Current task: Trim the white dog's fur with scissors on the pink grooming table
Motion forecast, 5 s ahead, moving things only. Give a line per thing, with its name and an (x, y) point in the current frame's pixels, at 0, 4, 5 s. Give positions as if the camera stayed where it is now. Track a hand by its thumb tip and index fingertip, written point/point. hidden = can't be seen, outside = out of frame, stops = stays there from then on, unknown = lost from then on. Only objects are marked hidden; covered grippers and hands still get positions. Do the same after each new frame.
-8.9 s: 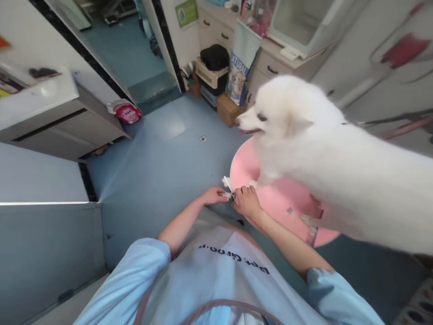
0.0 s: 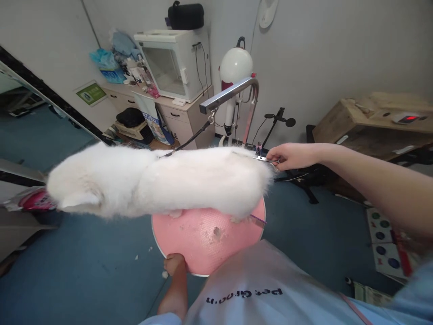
metal grooming scissors: (260, 159) (260, 170) (247, 163)
right hand: (271, 174)/(269, 168) (275, 182)/(271, 175) (261, 167)/(257, 163)

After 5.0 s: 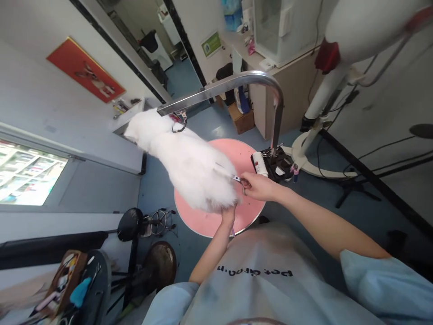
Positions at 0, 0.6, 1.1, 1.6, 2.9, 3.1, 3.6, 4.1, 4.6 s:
metal grooming scissors: (235, 178) (236, 180) (238, 184) (232, 177) (230, 162) (226, 161) (229, 158) (222, 159) (218, 151)
left hand: (236, 199)/(235, 197) (243, 218)/(242, 224) (241, 221)/(237, 230) (240, 221)/(237, 230) (241, 219)/(241, 227) (243, 219)/(240, 228) (241, 215)/(241, 223) stops
right hand: (248, 193)/(246, 186) (244, 195)/(242, 186) (246, 193)/(242, 191) (245, 189)/(240, 180) (245, 169)/(242, 166) (243, 168)/(239, 164) (242, 168)/(240, 163) (236, 169)/(232, 160) (233, 161)/(232, 156)

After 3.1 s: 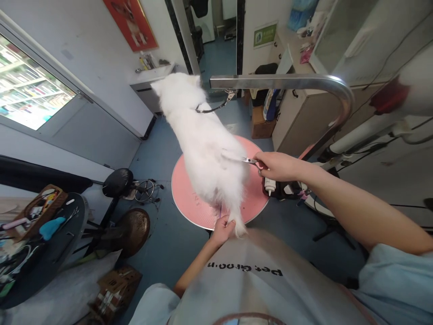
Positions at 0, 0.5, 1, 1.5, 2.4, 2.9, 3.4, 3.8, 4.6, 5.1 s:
metal grooming scissors: (247, 161) (252, 159) (245, 157) (244, 148) (244, 171) (263, 196) (213, 204) (213, 202) (206, 206) (210, 206)
fluffy white dog: (203, 140) (205, 141) (204, 140) (205, 142) (201, 142) (180, 151) (202, 151) (206, 146) (202, 150) (202, 152)
left hand: (237, 221)/(230, 227) (237, 217)/(232, 223) (238, 217)/(230, 223) (238, 217)/(231, 223) (238, 218)/(234, 225) (233, 245)/(224, 244) (229, 121)/(226, 129) (223, 107)/(226, 124) (230, 118)/(227, 127) (229, 122)/(226, 129)
right hand: (262, 174)/(259, 169) (262, 174)/(260, 168) (256, 173)/(254, 162) (256, 164)/(255, 159) (258, 183)/(253, 181) (261, 201)/(261, 194) (202, 212)/(207, 207) stops

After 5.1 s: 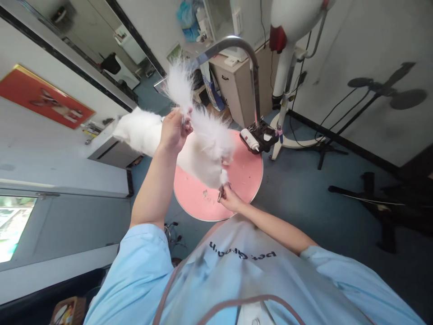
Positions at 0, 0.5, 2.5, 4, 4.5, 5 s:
metal grooming scissors: (221, 190) (218, 188) (214, 190) (213, 197) (212, 199) (218, 196)
left hand: (186, 103)/(187, 109) (184, 102)/(186, 109) (185, 102)/(183, 109) (185, 110)/(185, 108) (183, 111)/(187, 109) (184, 106)/(183, 108)
right hand: (217, 198)/(219, 192) (217, 198)/(218, 190) (208, 199)/(210, 192) (209, 206)/(212, 200) (207, 203)/(210, 198) (214, 204)/(214, 199)

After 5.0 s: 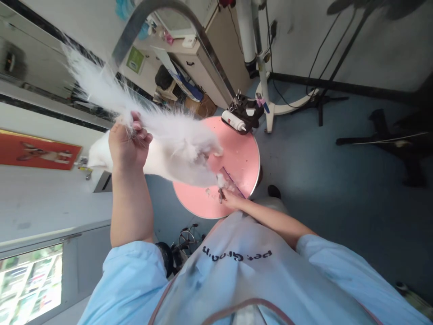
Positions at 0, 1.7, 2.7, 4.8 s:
metal grooming scissors: (221, 191) (221, 158) (220, 154) (209, 132)
fluffy white dog: (162, 158) (166, 144) (159, 136) (162, 158)
left hand: (132, 110)/(133, 113) (112, 143)/(120, 147) (115, 185)/(126, 189) (231, 183)/(233, 189)
right hand: (219, 200)/(218, 195) (223, 160)/(218, 156) (227, 158)/(225, 155) (225, 136)/(218, 132)

